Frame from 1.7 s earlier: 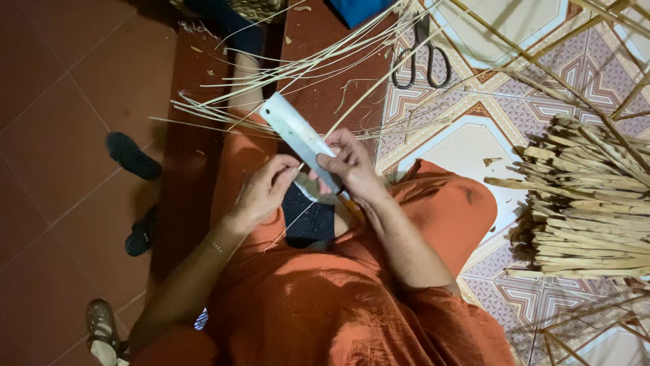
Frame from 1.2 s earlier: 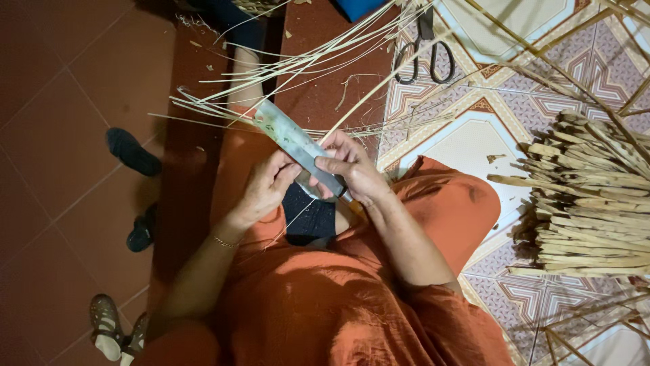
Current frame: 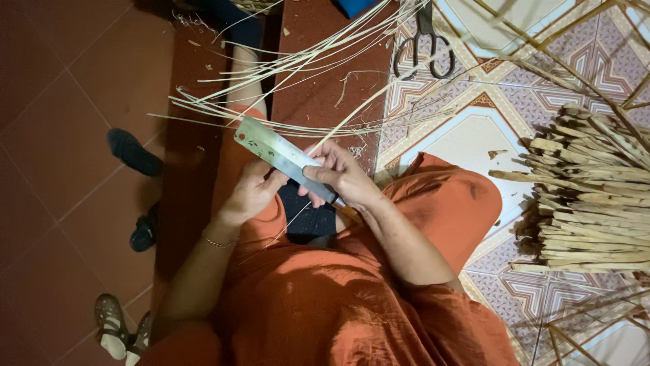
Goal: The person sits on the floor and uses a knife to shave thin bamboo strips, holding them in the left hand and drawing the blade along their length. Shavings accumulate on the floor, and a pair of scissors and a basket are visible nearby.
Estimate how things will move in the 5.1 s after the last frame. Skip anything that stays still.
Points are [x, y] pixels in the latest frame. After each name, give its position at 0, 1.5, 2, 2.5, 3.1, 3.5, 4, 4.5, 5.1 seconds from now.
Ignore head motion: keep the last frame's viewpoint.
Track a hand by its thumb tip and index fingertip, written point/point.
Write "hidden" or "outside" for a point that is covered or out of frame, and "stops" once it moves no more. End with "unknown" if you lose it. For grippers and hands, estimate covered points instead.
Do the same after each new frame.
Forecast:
cleaver knife with wooden handle: [295, 166] [299, 158] [317, 139] [295, 166] [322, 137] [295, 162] [317, 142] [307, 150] [345, 123]
long thin bamboo strip: [328, 136] [331, 131] [335, 131] [321, 143] [309, 159] [317, 147] [301, 163] stops
left hand: [288, 169]/[291, 168] [294, 177]/[295, 173] [290, 182]/[292, 181] [287, 181]/[293, 179] [280, 190]/[284, 192] [289, 177]/[294, 176] [286, 182]/[288, 183] [284, 186]/[288, 186] [277, 189]/[283, 188]
right hand: [308, 169]/[305, 160] [312, 163]/[313, 156] [330, 146]/[330, 139] [309, 169]/[305, 161] [336, 143]/[336, 135] [309, 165]/[310, 157] [329, 149]/[328, 139] [324, 155]/[323, 147] [351, 130]/[348, 121]

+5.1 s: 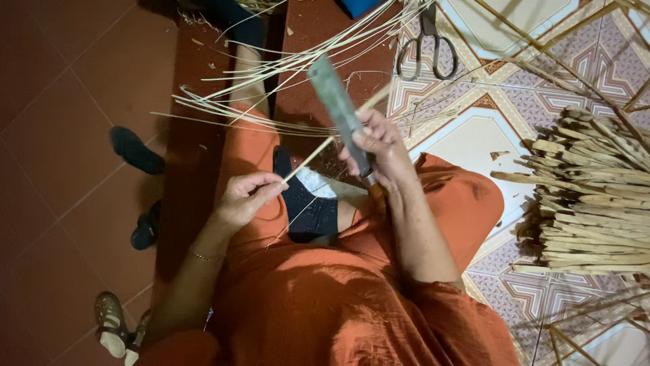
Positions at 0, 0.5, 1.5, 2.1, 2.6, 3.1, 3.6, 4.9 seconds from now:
cleaver knife with wooden handle: [346, 124] [296, 165] [340, 129] [314, 142] [315, 143] [349, 121] [360, 119] [320, 141]
long thin bamboo strip: [301, 167] [311, 156] [286, 181] [289, 170] [288, 174] [280, 179] [279, 159] [291, 170]
left hand: [278, 189]/[284, 188] [287, 181]/[294, 178] [267, 198]/[273, 193] [288, 180]/[293, 173] [284, 178]/[290, 174] [273, 184]/[277, 181] [275, 166]/[276, 162] [286, 175]/[293, 179]
right hand: [352, 130]/[349, 121] [311, 168]/[311, 159] [351, 137]/[352, 128] [326, 149]/[327, 140] [329, 150]/[330, 142] [358, 131]/[361, 122] [365, 125]/[364, 121] [331, 148]/[330, 141]

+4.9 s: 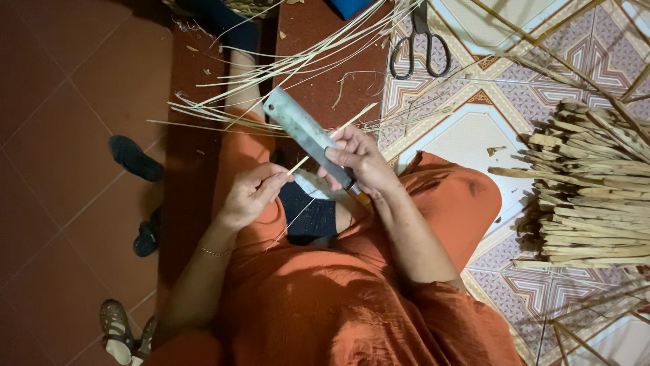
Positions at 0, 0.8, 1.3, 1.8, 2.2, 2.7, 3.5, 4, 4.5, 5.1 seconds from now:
cleaver knife with wooden handle: [316, 143] [392, 96] [343, 124] [410, 93] [302, 158] [316, 145] [312, 145] [322, 138] [350, 117] [298, 161]
long thin bamboo strip: [288, 173] [268, 175] [307, 144] [293, 146] [318, 131] [333, 128] [330, 130] [332, 124] [332, 137] [330, 131]
left hand: [283, 178]/[291, 182] [262, 181]/[268, 184] [298, 154]/[300, 144] [273, 162]/[274, 161] [291, 161]/[294, 164] [289, 174]/[297, 175] [284, 179]/[293, 177] [277, 181]/[285, 181] [276, 185]/[282, 182] [283, 179]/[290, 179]
right hand: [327, 150]/[327, 142] [394, 108]/[395, 102] [351, 127]/[347, 118] [411, 103]/[413, 77] [313, 161]/[304, 145] [329, 148]/[329, 139] [325, 151]/[324, 139] [334, 147]/[333, 135] [358, 127]/[358, 117] [310, 167]/[305, 158]

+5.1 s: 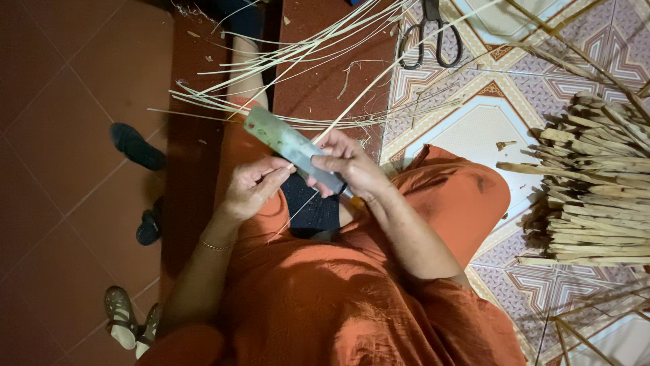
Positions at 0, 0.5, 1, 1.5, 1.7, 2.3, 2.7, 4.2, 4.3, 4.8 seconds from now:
cleaver knife with wooden handle: [301, 155] [320, 139] [325, 132] [338, 128] [320, 143] [337, 125] [291, 171] [302, 158] [303, 158] [297, 160]
long thin bamboo strip: [334, 124] [342, 123] [345, 114] [357, 115] [349, 111] [353, 113] [337, 122] [349, 116] stops
left hand: [285, 173]/[293, 173] [286, 177]/[295, 177] [278, 179]/[285, 178] [282, 182]/[289, 183] [283, 177]/[290, 178] [285, 174]/[290, 176] [281, 171]/[285, 180] [275, 184]/[283, 194] [277, 185]/[285, 194] [292, 178]/[298, 179]
right hand: [313, 161]/[309, 151] [332, 146]/[331, 136] [339, 139]/[337, 131] [350, 131]/[349, 124] [332, 150]/[328, 137] [345, 136]/[344, 127] [304, 174]/[299, 162] [318, 162]/[317, 152] [317, 162]/[314, 151] [311, 166]/[310, 156]

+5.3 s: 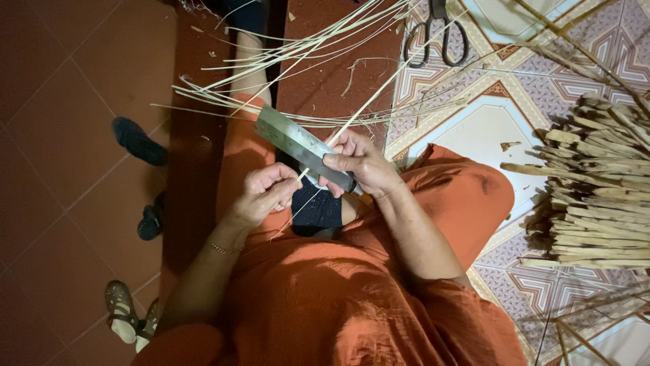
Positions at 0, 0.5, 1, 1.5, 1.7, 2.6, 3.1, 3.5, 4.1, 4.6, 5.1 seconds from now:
cleaver knife with wooden handle: [311, 153] [334, 129] [316, 145] [322, 144] [320, 144] [382, 102] [399, 95] [335, 123] [334, 117] [321, 126] [362, 103]
long thin bamboo strip: [356, 113] [366, 111] [360, 107] [360, 102] [361, 106] [436, 69] [441, 76] [397, 89] [381, 93] [385, 82] [383, 90]
left hand: [293, 183]/[296, 187] [285, 192]/[288, 198] [285, 186]/[287, 192] [284, 183]/[286, 189] [281, 188]/[282, 192] [260, 174]/[260, 178] [208, 150]/[213, 160] [278, 146]/[293, 130] [240, 151]/[257, 148] [261, 160]/[275, 152] [234, 167]/[249, 162]
right hand: [328, 157]/[326, 151] [349, 137]/[349, 131] [329, 153]/[327, 144] [334, 150]/[332, 140] [332, 150]/[330, 142] [387, 111]/[393, 98] [400, 102]/[404, 97] [345, 128]/[346, 117] [343, 125]/[343, 112] [333, 132]/[334, 119] [367, 111]/[370, 101]

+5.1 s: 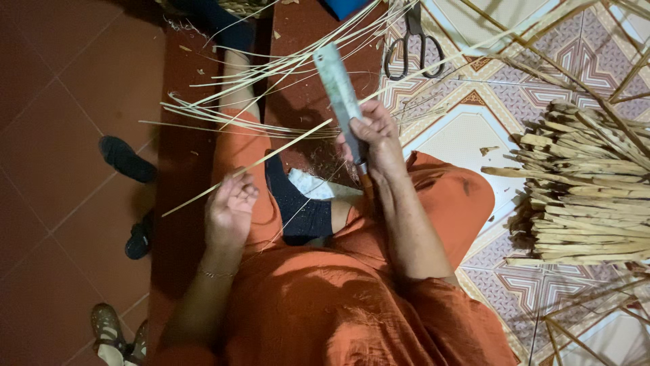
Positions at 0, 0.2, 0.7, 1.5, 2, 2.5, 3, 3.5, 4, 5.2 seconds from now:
cleaver knife with wooden handle: [346, 112] [353, 107] [390, 100] [350, 125] [307, 153] [311, 155] [321, 150] [327, 144] [294, 172] [342, 135]
long thin bamboo strip: [366, 100] [334, 117] [171, 89] [211, 168] [239, 222] [249, 219] [260, 217] [259, 216] [264, 214] [261, 221]
left hand: [226, 178]/[240, 172] [213, 182]/[227, 178] [115, 192]/[130, 188] [230, 137]/[235, 136] [304, 168]/[305, 172] [296, 178]/[303, 168] [290, 193]/[297, 183] [286, 196]/[293, 190] [291, 183]/[297, 184] [280, 197]/[286, 200]
right hand: [351, 120]/[354, 110] [360, 115]/[365, 105] [394, 102]/[395, 83] [357, 130]/[348, 105] [327, 158]/[324, 148] [326, 162]/[323, 154] [337, 156]/[336, 149] [338, 151]/[339, 145] [309, 176]/[305, 168] [352, 141]/[346, 128]

